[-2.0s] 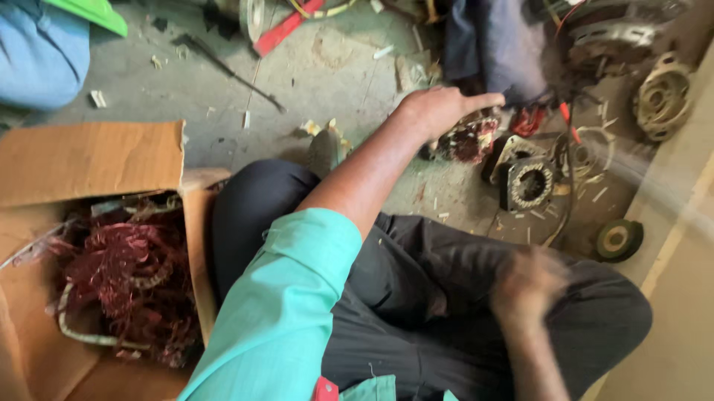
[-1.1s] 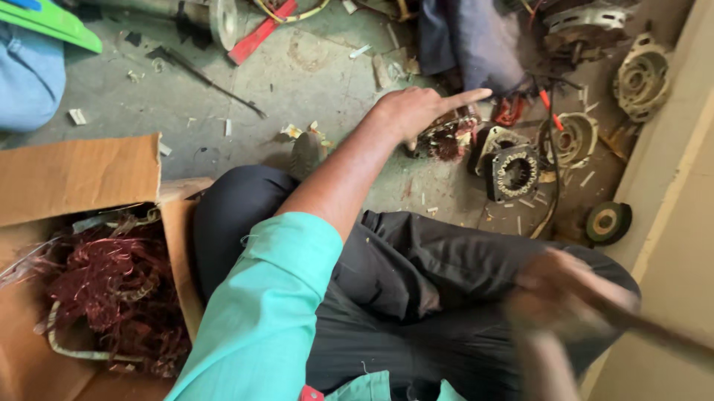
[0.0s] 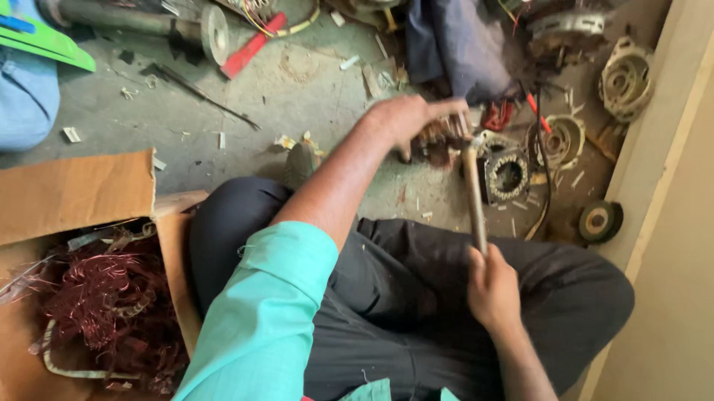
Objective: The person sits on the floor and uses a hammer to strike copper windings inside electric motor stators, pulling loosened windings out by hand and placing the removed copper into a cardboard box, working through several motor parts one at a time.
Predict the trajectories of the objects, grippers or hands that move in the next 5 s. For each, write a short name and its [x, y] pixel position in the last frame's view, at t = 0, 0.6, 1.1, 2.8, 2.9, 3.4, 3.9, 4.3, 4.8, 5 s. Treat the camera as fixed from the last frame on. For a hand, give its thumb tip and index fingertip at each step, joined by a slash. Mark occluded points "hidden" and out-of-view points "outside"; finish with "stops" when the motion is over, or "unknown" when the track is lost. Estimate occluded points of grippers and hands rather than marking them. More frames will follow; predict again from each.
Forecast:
wooden-handled hammer: [473, 184] [486, 175] [468, 193] [612, 164] [680, 274] [647, 290] [652, 225] [519, 187] [483, 182] [673, 237]
left hand: [404, 147]/[463, 112] [421, 136]/[468, 106] [451, 121]/[475, 111] [397, 144]/[457, 94] [398, 145]/[458, 96] [397, 149]/[457, 98] [401, 147]/[457, 100] [402, 147]/[455, 106] [400, 145]/[454, 106] [397, 143]/[459, 99]
right hand: [502, 249]/[498, 255] [504, 248]/[503, 257] [503, 252]/[513, 260] [569, 258]/[552, 259] [648, 300]/[612, 274] [587, 302]/[574, 292] [571, 292]/[556, 286] [520, 273]/[509, 279] [507, 262]/[504, 274] [544, 273]/[528, 265]

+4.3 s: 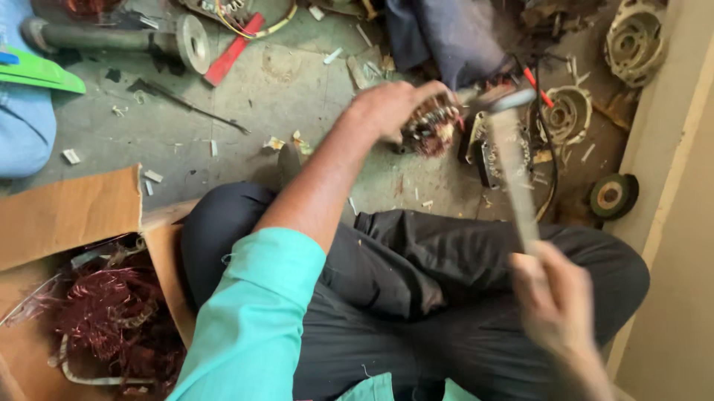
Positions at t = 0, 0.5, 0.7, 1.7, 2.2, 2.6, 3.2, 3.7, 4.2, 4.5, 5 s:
wooden-handled hammer: [515, 167] [479, 166] [683, 209] [479, 191] [475, 192] [473, 190] [515, 161] [622, 250] [659, 279] [578, 146] [436, 209]
left hand: [397, 136]/[447, 88] [394, 134]/[445, 89] [390, 132]/[448, 81] [417, 106]/[411, 95] [412, 121]/[419, 100] [425, 103]/[422, 95] [404, 133]/[445, 78] [398, 118]/[446, 82] [400, 124]/[444, 81] [407, 124]/[452, 83] [412, 109]/[455, 83]
right hand: [522, 257]/[512, 264] [508, 247]/[508, 259] [544, 256]/[529, 249] [478, 257]/[465, 271] [472, 255]/[460, 262] [474, 251]/[469, 233] [498, 227]/[490, 219] [552, 268]/[541, 246] [601, 271]/[585, 262] [541, 236]/[535, 239] [476, 247]/[483, 248]

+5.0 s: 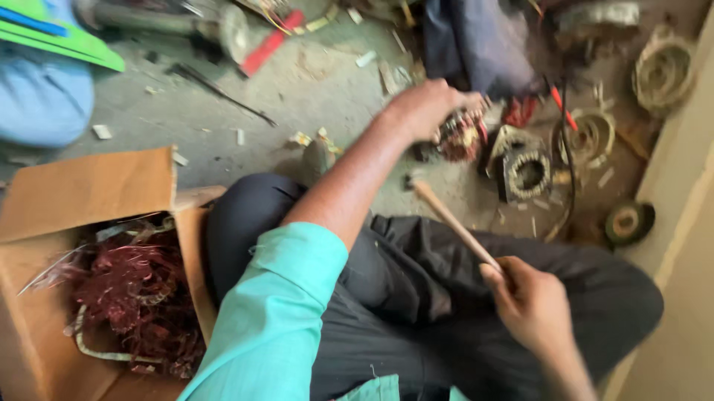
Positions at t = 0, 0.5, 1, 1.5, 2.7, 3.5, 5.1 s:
wooden-handled hammer: [452, 221] [543, 168] [563, 174] [587, 169] [691, 348] [526, 180] [682, 292]
left hand: [438, 119]/[483, 99] [434, 134]/[485, 104] [435, 134]/[487, 99] [428, 132]/[479, 100] [450, 124]/[490, 108] [434, 134]/[486, 110] [431, 133]/[481, 96]
right hand: [489, 262]/[496, 264] [547, 246]/[545, 248] [539, 261]/[540, 261] [576, 258]/[558, 266] [656, 305]/[637, 306] [529, 252]/[525, 265] [606, 298]/[595, 289]

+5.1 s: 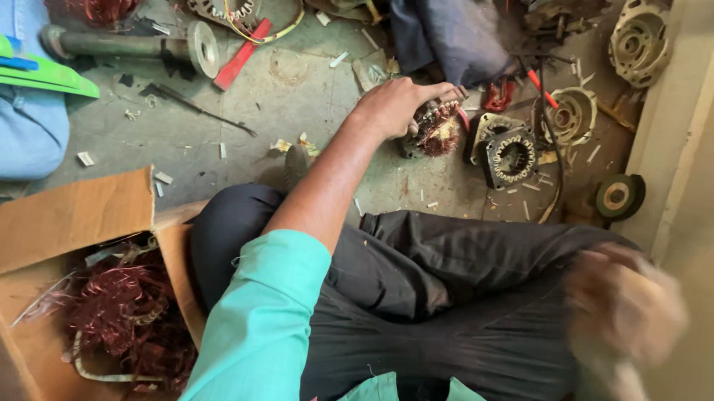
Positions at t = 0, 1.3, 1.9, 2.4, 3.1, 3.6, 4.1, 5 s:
wooden-handled hammer: [669, 262] [477, 172] [547, 156] [494, 161] [632, 200] [577, 137] [650, 149] [585, 129]
stator with copper windings: [433, 125] [433, 127] [436, 128] [429, 130] [422, 130] [396, 127] [418, 132] [423, 126]
left hand: [411, 127]/[455, 86] [413, 131]/[455, 91] [409, 123]/[454, 95] [403, 121]/[449, 90] [436, 87]/[404, 97] [403, 75]/[385, 99] [397, 69]/[405, 84] [410, 71]/[403, 105]
right hand: [596, 275]/[586, 267] [502, 230]/[508, 244] [539, 251]/[535, 257] [515, 235]/[509, 249] [530, 199]/[535, 227] [552, 198]/[548, 220] [570, 197]/[561, 207] [540, 193]/[528, 203]

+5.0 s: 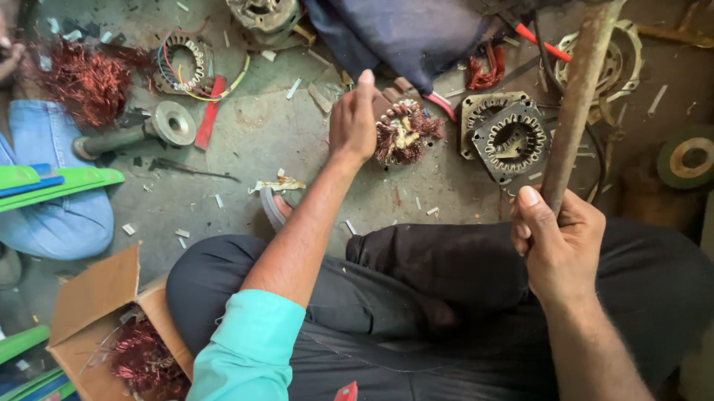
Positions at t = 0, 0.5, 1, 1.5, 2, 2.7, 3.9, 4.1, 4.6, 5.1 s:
wooden-handled hammer: [578, 95] [474, 122] [496, 117] [596, 159] [571, 139] [696, 347] [479, 183] [676, 284] hidden hidden
stator with copper windings: [403, 127] [405, 129] [404, 133] [406, 124] [419, 132] stops
left hand: [364, 76]/[380, 109] [394, 76]/[392, 95] [394, 145]/[395, 100] [384, 146]/[400, 70] [381, 120]/[437, 83] [374, 134]/[432, 82] [371, 131]/[433, 86] [376, 126]/[438, 89] stops
right hand: [530, 191]/[521, 204] [479, 208]/[467, 188] [491, 223]/[485, 203] [565, 262]/[548, 249] [562, 268]/[556, 252] [648, 324]/[626, 319] [469, 246]/[475, 255] [597, 290]/[587, 298] [607, 287]/[597, 285] [631, 304]/[605, 299]

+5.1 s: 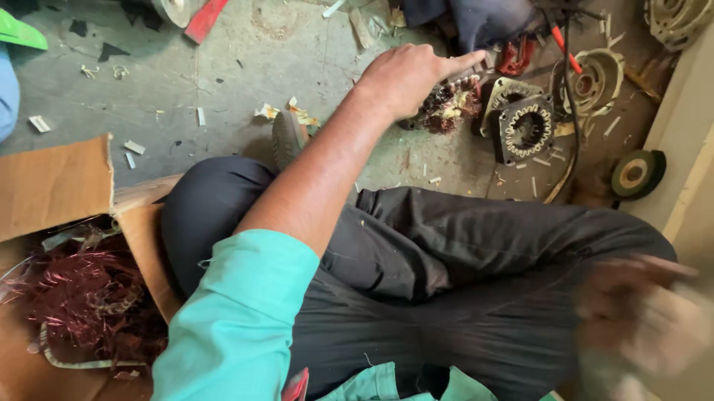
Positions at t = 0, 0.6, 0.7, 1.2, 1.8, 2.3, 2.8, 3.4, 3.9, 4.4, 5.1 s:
wooden-handled hammer: hidden [694, 306] [671, 290] [577, 222] [493, 160] [464, 164] [476, 158] [462, 155] [469, 156] [461, 162] [586, 151]
stator with copper windings: [450, 98] [448, 98] [447, 96] [444, 94] [442, 96] [441, 97] [438, 93] [441, 92] [436, 90] [437, 91] [444, 93]
left hand: [409, 77]/[485, 55] [402, 84]/[481, 54] [400, 88]/[477, 55] [397, 88]/[476, 51] [402, 92]/[475, 64] [393, 77]/[473, 59] [395, 82]/[474, 48] [405, 65]/[474, 49] [388, 82]/[467, 46] [397, 81]/[468, 48] [402, 84]/[469, 43]
right hand: [615, 271]/[590, 268] [648, 294]/[617, 277] [531, 229]/[520, 224] [531, 224]/[523, 216] [486, 217]/[479, 227] [462, 228]/[461, 230] [467, 219]/[471, 221] [476, 218]/[475, 230] [484, 213]/[478, 222] [502, 227]/[503, 232] [546, 261]/[529, 257]

